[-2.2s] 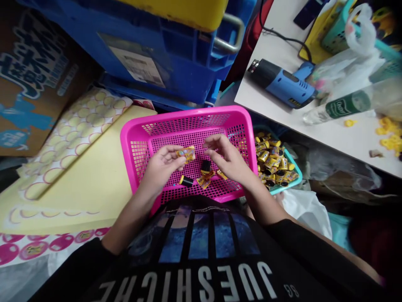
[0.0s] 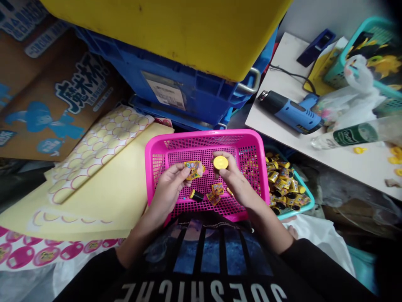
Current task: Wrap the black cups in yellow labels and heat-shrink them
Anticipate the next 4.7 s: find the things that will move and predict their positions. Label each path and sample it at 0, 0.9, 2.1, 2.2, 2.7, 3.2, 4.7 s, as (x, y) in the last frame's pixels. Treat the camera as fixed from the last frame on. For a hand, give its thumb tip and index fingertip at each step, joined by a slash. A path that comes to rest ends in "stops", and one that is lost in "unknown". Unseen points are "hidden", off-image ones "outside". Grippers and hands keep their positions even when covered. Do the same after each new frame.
yellow printed label sleeve: (193, 169) (194, 164) (205, 174) (204, 175) (202, 177) (213, 163) (213, 173)
black cup with yellow lid: (220, 164) (208, 175) (187, 179) (188, 180) (186, 176) (186, 176) (197, 183)
left hand: (190, 170)/(188, 168) (203, 173)/(200, 163) (198, 175)/(199, 180) (199, 177)/(200, 174) (196, 175)/(199, 176) (190, 178)/(194, 160) (202, 188)/(204, 174)
right hand: (217, 169)/(212, 156) (204, 190)/(211, 175) (213, 170)/(213, 175) (211, 173)/(211, 176) (206, 181)/(206, 182) (212, 166)/(206, 170) (207, 187)/(206, 180)

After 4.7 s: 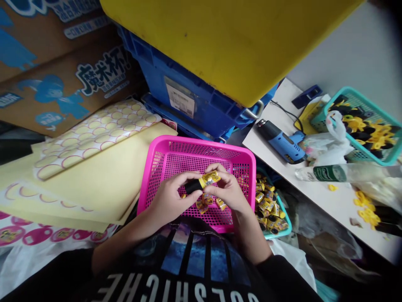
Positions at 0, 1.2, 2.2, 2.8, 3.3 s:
yellow printed label sleeve: (210, 179) (209, 178) (204, 179) (202, 176) (200, 177)
left hand: (197, 191)/(201, 178) (198, 190)/(197, 181) (199, 176)/(196, 176) (195, 172)/(191, 174) (193, 173)/(189, 174)

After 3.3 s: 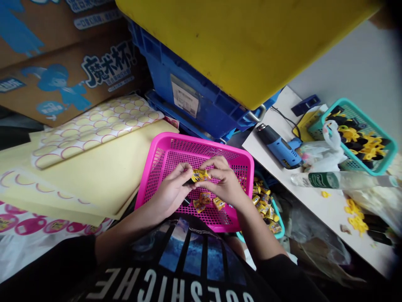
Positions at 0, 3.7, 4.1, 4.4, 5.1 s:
yellow printed label sleeve: (201, 175) (231, 204) (232, 203) (230, 209) (233, 211)
black cup with yellow lid: (190, 180) hidden (207, 199) (207, 203) (213, 209)
right hand: (196, 185)/(204, 185) (227, 204)/(220, 195) (229, 205)/(225, 189) (226, 208)/(223, 192) (228, 212)/(225, 201)

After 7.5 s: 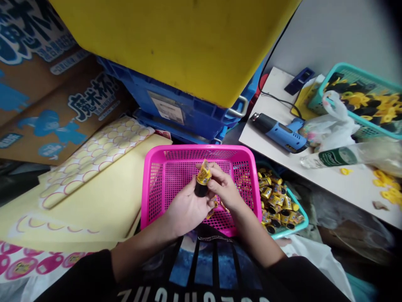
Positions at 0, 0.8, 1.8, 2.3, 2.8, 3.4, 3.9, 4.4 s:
yellow printed label sleeve: (204, 174) (197, 170) (206, 176) (203, 182) (213, 173) (214, 181) (214, 177) (213, 191)
left hand: (197, 172)/(212, 176) (197, 176)/(203, 182) (192, 173)/(204, 180) (201, 178)/(208, 186) (204, 181)/(209, 188) (197, 182)/(214, 183) (198, 183)/(205, 206) (191, 186)/(210, 188)

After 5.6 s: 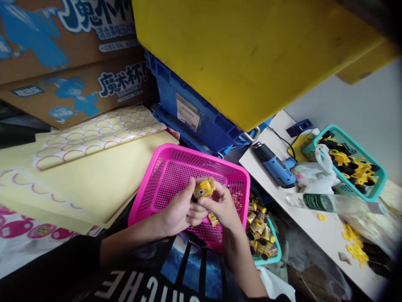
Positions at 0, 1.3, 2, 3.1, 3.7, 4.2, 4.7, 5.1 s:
yellow printed label sleeve: (204, 189) (210, 185) (209, 213) (209, 221) (207, 229) (213, 202) (215, 208) (212, 210)
black cup with yellow lid: (198, 192) (200, 187) (202, 214) (205, 221) (203, 229) (211, 201) (216, 208) (213, 211)
left hand: (195, 176)/(197, 204) (206, 186)/(208, 189) (195, 211)/(211, 201) (201, 224)/(218, 221) unknown
right hand: (196, 201)/(195, 186) (206, 196)/(208, 169) (197, 233)/(196, 206) (196, 243)/(193, 207) (195, 245)/(190, 229) (202, 207)/(201, 194) (212, 217)/(218, 196) (211, 218)/(217, 200)

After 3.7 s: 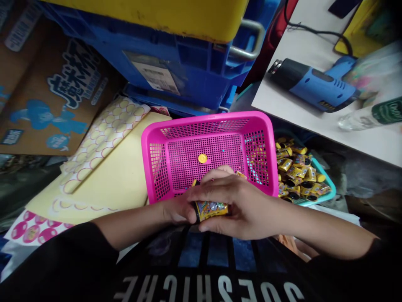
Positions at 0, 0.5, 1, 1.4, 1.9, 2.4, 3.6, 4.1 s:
yellow printed label sleeve: (212, 210) (219, 171) (221, 179) (219, 182) (228, 179) (228, 177) (214, 184) (212, 197)
black cup with yellow lid: (206, 211) (217, 171) (223, 179) (221, 183) (226, 179) (226, 177) (213, 183) (211, 196)
right hand: (198, 233)/(189, 215) (207, 182)/(203, 168) (220, 191)/(219, 165) (220, 191)/(220, 170) (231, 193)/(232, 171) (227, 186)/(225, 171) (211, 193)/(203, 177) (208, 209)/(201, 196)

